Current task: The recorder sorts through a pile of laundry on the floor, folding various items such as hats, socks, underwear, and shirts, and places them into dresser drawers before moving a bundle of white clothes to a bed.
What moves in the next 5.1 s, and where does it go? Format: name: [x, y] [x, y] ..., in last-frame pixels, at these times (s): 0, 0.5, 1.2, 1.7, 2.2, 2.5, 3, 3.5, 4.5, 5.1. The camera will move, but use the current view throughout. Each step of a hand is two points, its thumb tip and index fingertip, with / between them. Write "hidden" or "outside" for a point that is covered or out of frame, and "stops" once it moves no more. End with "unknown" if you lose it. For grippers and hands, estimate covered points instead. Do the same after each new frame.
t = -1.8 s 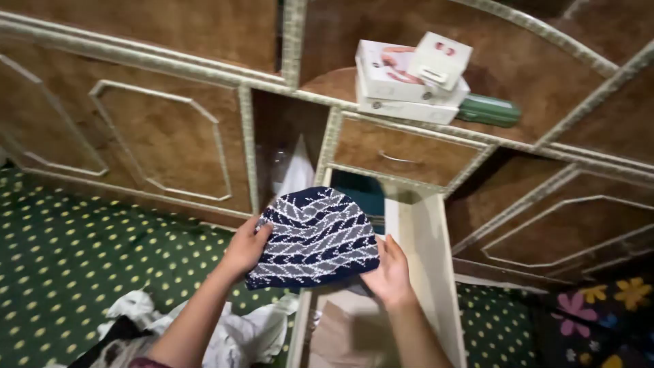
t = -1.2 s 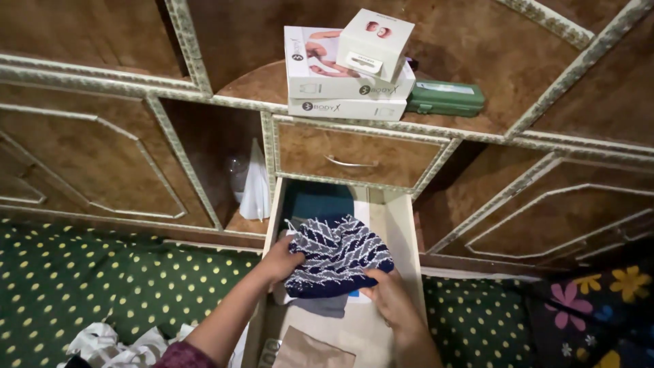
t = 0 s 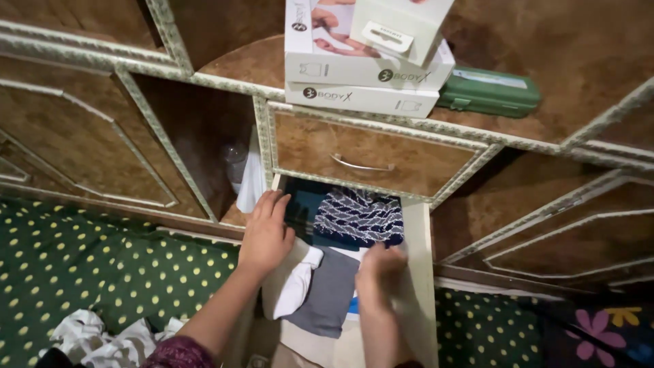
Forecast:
navy and white patterned beanie: [360, 218] [362, 218] [364, 217] [367, 217] [378, 209] [383, 206] stops
beige and grey knitted hat: outside outside outside outside outside outside outside outside [93, 339] [137, 345]
left hand: [288, 229]/[285, 195] [290, 230]/[286, 197] [291, 229]/[288, 198] [285, 229]/[284, 203] [197, 265]/[185, 237] [118, 330]/[101, 304] outside outside outside outside
right hand: [373, 257]/[380, 247] [333, 207]/[353, 190] [340, 210]/[361, 189] [327, 223]/[342, 197] [330, 227]/[345, 205] [302, 225]/[309, 208] [95, 341]/[90, 310] outside/[82, 343] outside [114, 359]/[109, 341]

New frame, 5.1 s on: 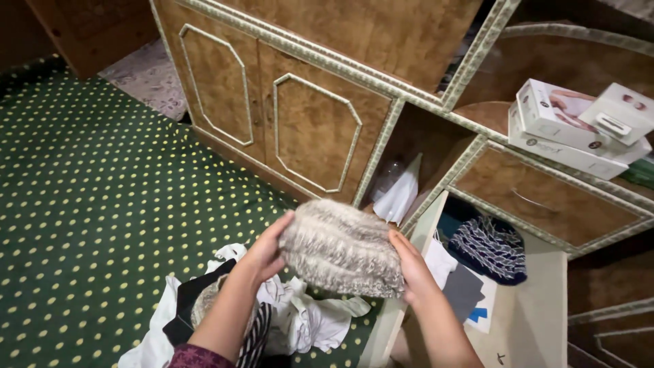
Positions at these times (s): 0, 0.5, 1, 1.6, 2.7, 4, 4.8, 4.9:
beige and grey knitted hat: [340, 250] [339, 225] [344, 239] [334, 232] [304, 238] [337, 244] [348, 252] [348, 255]
left hand: [293, 215]/[314, 220] [335, 242]/[340, 233] [320, 241]/[330, 218] [288, 236]/[284, 225] [282, 215]/[298, 211] [314, 230]/[326, 227] [331, 231]/[340, 235] [335, 229]/[346, 233]
right hand: [390, 233]/[374, 227] [347, 251]/[380, 212] [369, 247]/[385, 216] [372, 237]/[381, 236] [355, 248]/[359, 219] [369, 242]/[369, 225] [385, 243]/[378, 230] [392, 242]/[380, 233]

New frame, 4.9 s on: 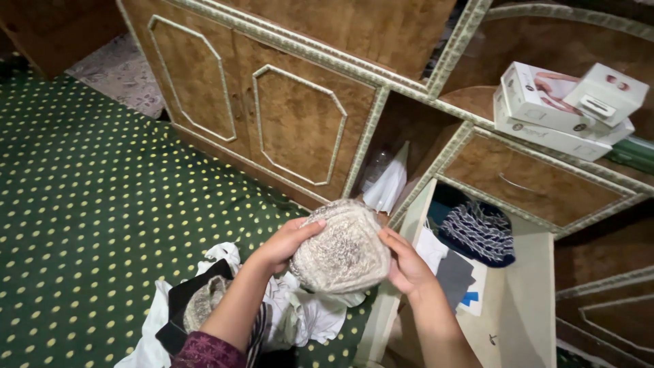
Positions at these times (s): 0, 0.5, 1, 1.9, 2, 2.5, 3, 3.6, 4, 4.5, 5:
beige and grey knitted hat: [340, 247] [361, 262] [361, 266] [388, 248] [392, 248] [424, 247] [467, 253] [453, 223] [447, 217] [445, 200] [439, 210]
left hand: [323, 224]/[335, 228] [356, 228]/[364, 236] [361, 224]/[368, 233] [357, 223]/[367, 228] [370, 238]/[376, 237] [409, 234]/[415, 209] [455, 230]/[453, 225] [438, 207]/[429, 190] [431, 206]/[431, 193] [445, 209]/[439, 194] [438, 217]/[433, 205]
right hand: [383, 233]/[371, 224] [387, 240]/[375, 233] [392, 236]/[381, 232] [428, 229]/[411, 222] [436, 231]/[420, 221] [466, 249]/[452, 233] [505, 257]/[488, 247] [482, 220]/[474, 216] [465, 212]/[469, 209] [454, 197]/[454, 189] [444, 205]/[443, 200]

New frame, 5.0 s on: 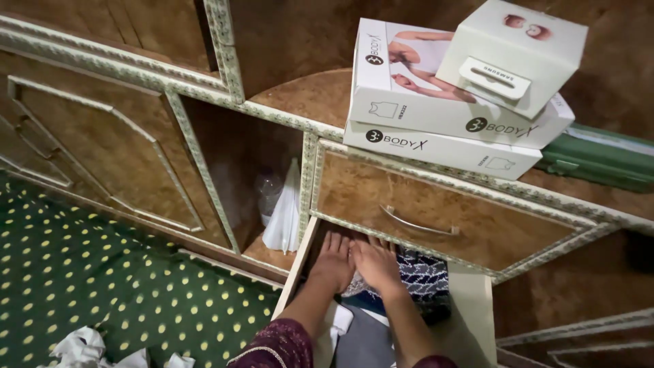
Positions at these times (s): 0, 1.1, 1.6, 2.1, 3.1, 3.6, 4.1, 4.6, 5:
beige and grey knitted hat: [353, 250] outside outside outside outside outside outside outside outside
left hand: [353, 259]/[349, 240] [181, 342]/[238, 323] [106, 361]/[195, 357] outside outside/[73, 358] outside outside/[157, 359] outside outside/[249, 362]
right hand: [353, 245]/[355, 236] outside/[238, 367] outside outside outside outside outside outside outside

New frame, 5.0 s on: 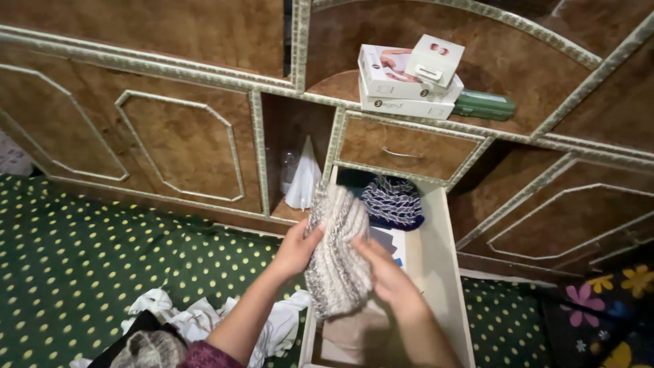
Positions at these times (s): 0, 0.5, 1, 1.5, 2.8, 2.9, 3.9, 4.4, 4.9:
beige and grey knitted hat: [338, 250] [369, 235] [350, 197] [347, 201] [364, 196] [367, 191] [359, 193] [360, 189] [374, 196]
left hand: [323, 227]/[328, 219] [331, 224]/[329, 218] [328, 216]/[318, 199] [327, 215]/[320, 201] [327, 214]/[320, 205] stops
right hand: [359, 238]/[347, 229] [377, 233]/[372, 226] [359, 184]/[358, 180] [353, 192]/[364, 190] [380, 193]/[380, 190] [383, 184]/[384, 177] [379, 183]/[388, 176] [346, 189]/[352, 181] [355, 207]/[362, 192]

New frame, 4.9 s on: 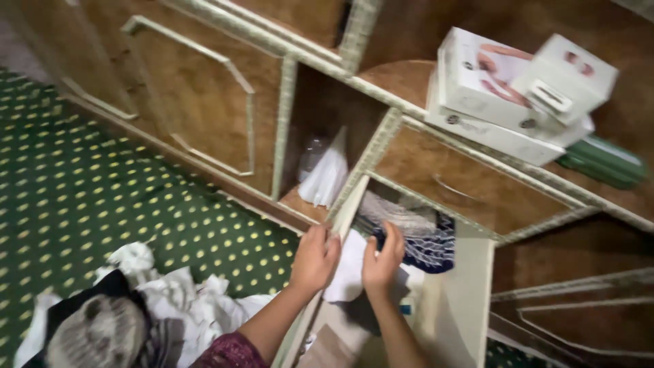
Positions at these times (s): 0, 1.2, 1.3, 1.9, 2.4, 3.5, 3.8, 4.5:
beige knitted hat with speckled band: [97, 333] [61, 354] [63, 353] [62, 357] [57, 357] [72, 323] outside outside
left hand: [334, 238]/[329, 227] outside/[110, 355] outside/[109, 356] outside/[115, 358] [110, 362]/[110, 350] [107, 279]/[115, 280] [120, 281]/[149, 277] [203, 260]/[212, 256]
right hand: [372, 237]/[386, 220] [156, 321]/[145, 289] [157, 322]/[146, 291] [149, 336]/[144, 296] [156, 334]/[151, 294] [132, 367]/[170, 274] outside/[173, 282] outside/[235, 318]

